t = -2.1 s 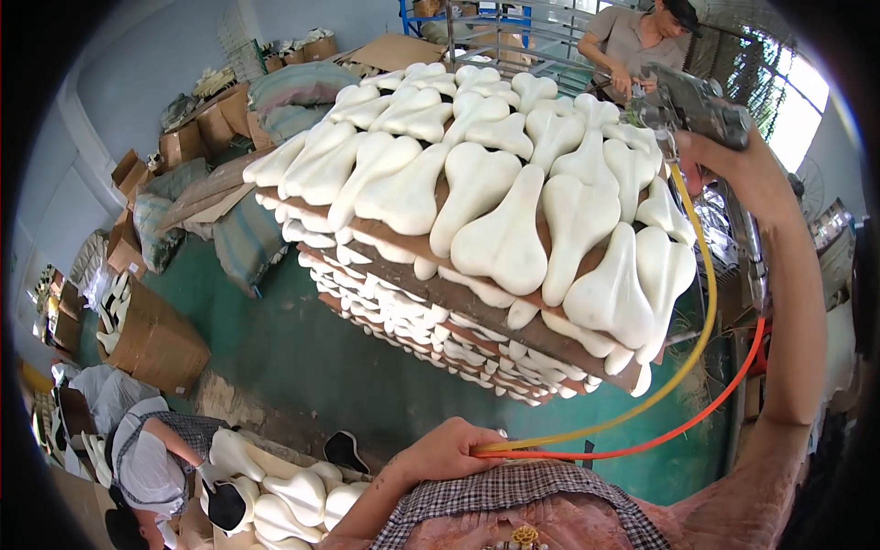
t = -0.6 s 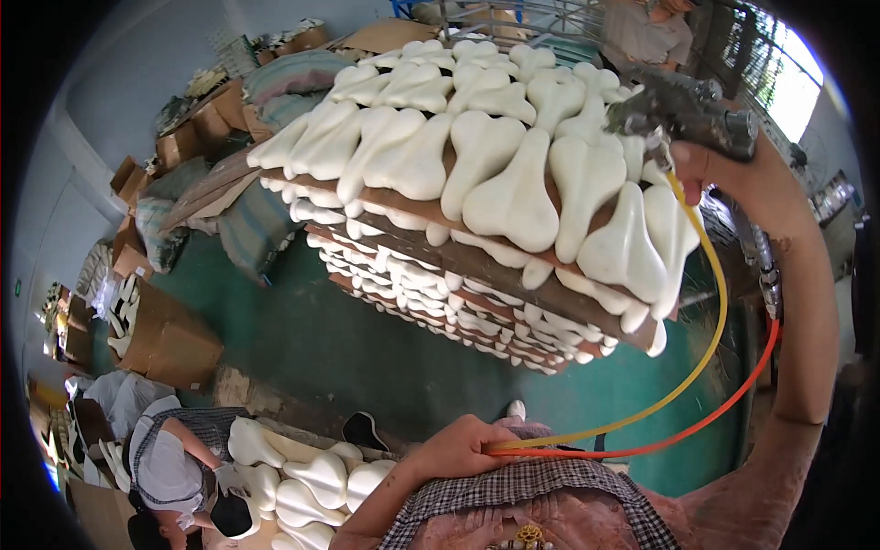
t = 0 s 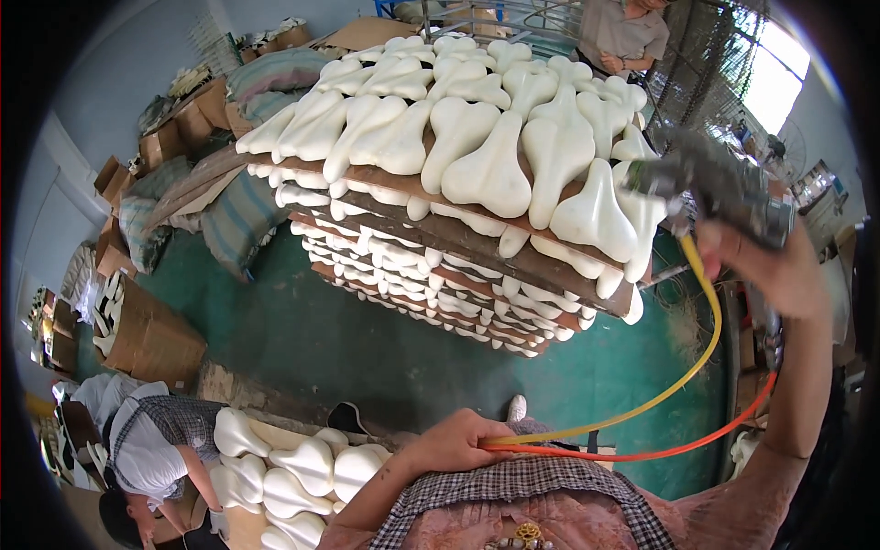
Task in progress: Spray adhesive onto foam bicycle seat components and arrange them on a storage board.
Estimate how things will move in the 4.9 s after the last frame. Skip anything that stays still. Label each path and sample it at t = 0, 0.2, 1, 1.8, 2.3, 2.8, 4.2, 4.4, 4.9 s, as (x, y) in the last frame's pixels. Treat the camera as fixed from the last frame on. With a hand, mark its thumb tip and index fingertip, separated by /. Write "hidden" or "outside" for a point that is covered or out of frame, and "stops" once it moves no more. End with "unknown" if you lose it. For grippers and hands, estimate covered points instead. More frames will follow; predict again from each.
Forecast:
metal spray gun: (718, 190) (696, 160) (685, 69) (753, 167) (771, 137) (765, 136) (789, 158) (791, 159) (800, 194)
yellow and orange hoses: (667, 412) (687, 402) (721, 250) (745, 386) (760, 370) (766, 332) (772, 355) (773, 350) (768, 380)
left hand: (503, 457)/(520, 442) (523, 446)/(533, 429) (615, 361)/(619, 342) (604, 465)/(613, 446) (622, 467)/(629, 448) (649, 436)/(653, 419) (647, 446)/(654, 428) (651, 439)/(657, 423) (637, 465)/(644, 449)
right hand: (700, 226)/(699, 200) (689, 206)/(685, 174) (677, 81)/(682, 89) (742, 209)/(735, 192) (760, 158)/(759, 164) (756, 148)/(756, 156) (778, 172)/(779, 186) (778, 174)/(777, 182) (792, 215)/(792, 212)

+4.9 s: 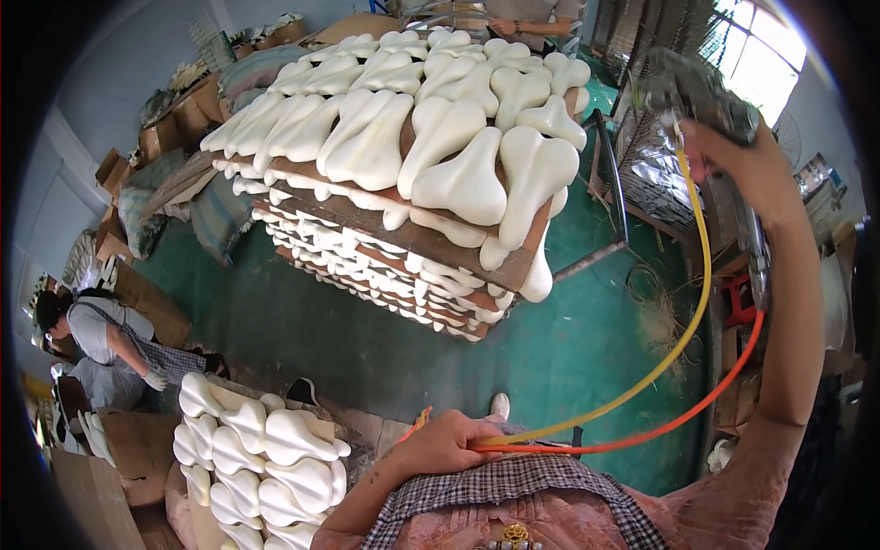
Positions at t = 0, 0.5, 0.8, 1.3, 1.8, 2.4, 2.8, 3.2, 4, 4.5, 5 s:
metal spray gun: (698, 99) (696, 250) (745, 191) (762, 139) (748, 127) (725, 164) (703, 183) (679, 191) (648, 195) (659, 204) (642, 211)
yellow and orange hoses: (667, 378) (621, 477) (636, 459) (694, 386) (662, 265) (662, 296) (653, 330) (608, 296) (595, 311) (610, 315) (604, 310)
white foam bicycle seat: (533, 175) (533, 175) (533, 175) (533, 175) (538, 175) (552, 188) (331, 146) (283, 123) (264, 215) (266, 179) (268, 168)
left hand: (490, 458)/(507, 441) (459, 486)/(478, 472) (467, 487)/(484, 473) (517, 451)/(529, 434) (524, 256)/(491, 233) (529, 167)/(500, 154) (308, 109)/(267, 118) (357, 113)/(351, 91) (326, 209)/(321, 184) (342, 164)/(340, 147) (333, 163)/(332, 154)
right hand: (684, 128)/(696, 132) (667, 289)/(667, 251) (705, 238)/(711, 222) (738, 148)/(741, 168) (730, 142)/(731, 152) (719, 183)/(715, 188) (697, 205)/(693, 205) (671, 204)/(669, 204) (638, 209)/(635, 211) (653, 220)/(650, 219) (633, 228)/(627, 206)

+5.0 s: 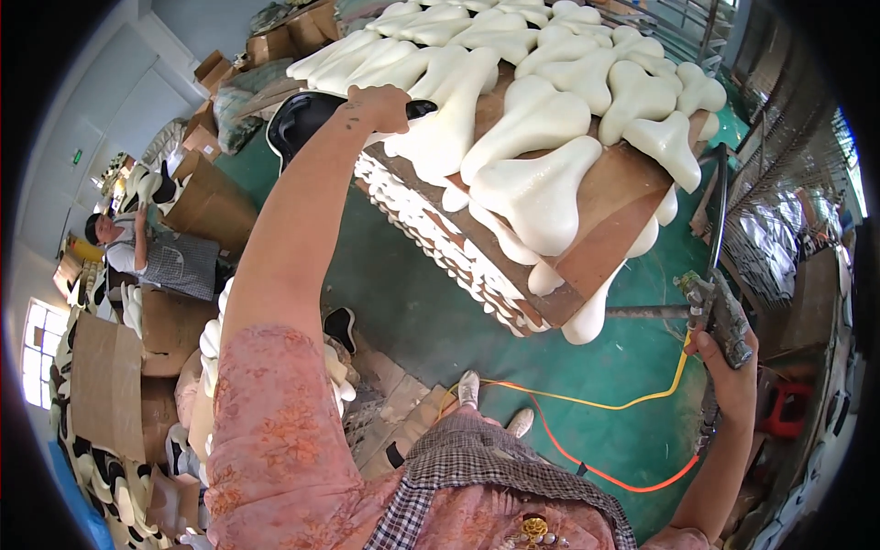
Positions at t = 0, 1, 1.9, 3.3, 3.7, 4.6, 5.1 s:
metal spray gun: (720, 313) (753, 335) (721, 308) hidden hidden hidden hidden
yellow and orange hoses: (622, 407) (652, 412) (612, 453) outside outside outside (761, 476)
white foam bicycle seat: (319, 124) (460, 176) (630, 220) (618, 214) stops
left hand: (398, 127)/(402, 115) (386, 113)/(366, 87) (617, 252)/(585, 234) (554, 290)/(551, 271) (490, 335)/(483, 313) (448, 383)/(445, 372) (553, 353)/(551, 344)
right hand: (700, 333)/(707, 297) (735, 355)/(745, 314) (701, 318)/(703, 295) (776, 519)/(788, 489) unknown

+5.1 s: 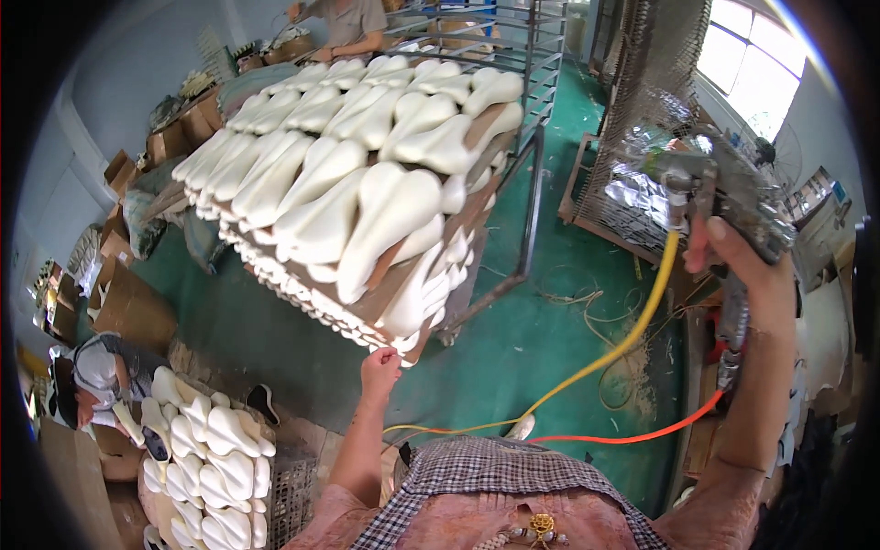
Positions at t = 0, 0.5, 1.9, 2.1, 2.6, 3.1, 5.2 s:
metal spray gun: (736, 199) (754, 185) (515, 331) (502, 332) (521, 339) (536, 320) hidden
yellow and orange hoses: (584, 374) (640, 260) (548, 254) (543, 255) (546, 256) (545, 245) hidden
white foam bicycle seat: (388, 217) (388, 217) (388, 217) (388, 217) (387, 167) (411, 151) (475, 9)
wooden board loaded with foam seats: (344, 144) (344, 144) (345, 138) (339, 150) (332, 134) (337, 128) (401, 26)
left hand: (400, 358)/(398, 352) (532, 230)/(535, 228) (492, 304)/(489, 307) (488, 306)/(480, 311) (494, 315)/(485, 321) (505, 297)/(495, 306) (505, 233)/(498, 224)
right hand: (715, 222)/(705, 221) (765, 184)/(750, 168) (452, 158)/(448, 166) (455, 156)/(448, 162) (454, 116)/(444, 121) (464, 103)/(452, 108) outside

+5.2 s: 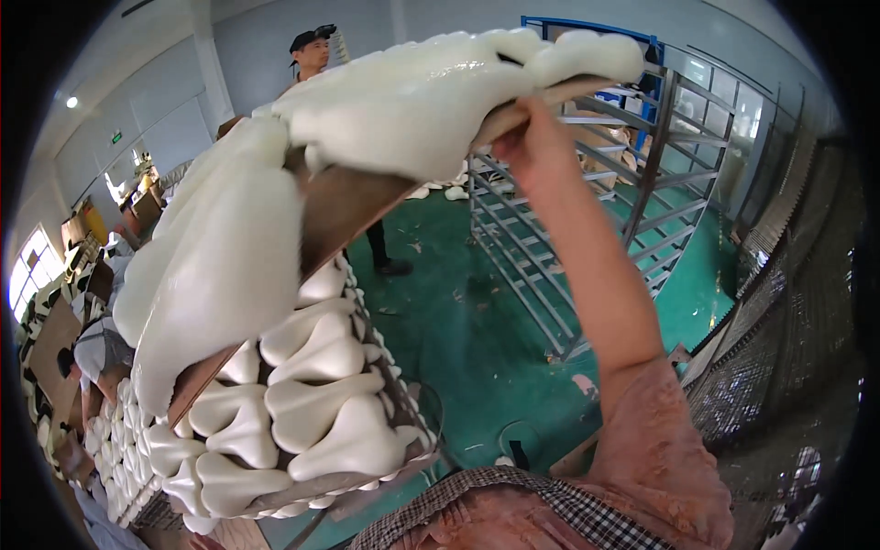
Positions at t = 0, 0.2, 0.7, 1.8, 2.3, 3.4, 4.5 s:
metal spray gun: hidden hidden hidden hidden (80, 428) (92, 314) (123, 237)
yellow and orange hoses: hidden hidden hidden hidden hidden (87, 423) (144, 298)
white foam bicycle seat: (227, 261) (388, 156) (544, 81) hidden hidden hidden hidden
wooden board loaded with foam seats: (351, 158) (432, 98) (463, 90) hidden hidden hidden hidden
white foam bicycle seat: hidden hidden hidden hidden hidden (90, 305) (185, 247)
right hand: (504, 104)/(493, 105) (594, 53)/(587, 56) (640, 65)/(631, 63) unknown

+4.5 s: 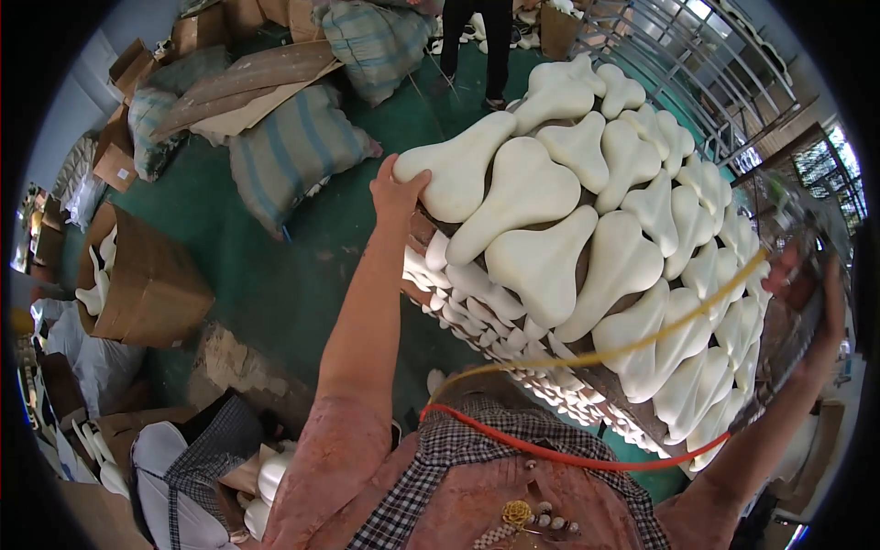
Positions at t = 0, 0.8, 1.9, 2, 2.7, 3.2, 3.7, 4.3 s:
metal spray gun: (797, 254) (809, 109) (712, 115) (706, 133) (661, 174) (777, 183) (783, 259) (753, 342)
yellow and orange hoses: (550, 366) (588, 310) (584, 410) (581, 414) (560, 428) (606, 442) (625, 452) (615, 461)
white foam bicycle seat: (454, 168) (435, 167) stops
left hand: (423, 177)/(394, 162) (442, 377)/(442, 371) (431, 378)/(431, 366) (430, 380)/(430, 369) (433, 402)/(432, 388) (453, 397)/(452, 385) (473, 399)/(474, 386) (481, 413)/(483, 399)

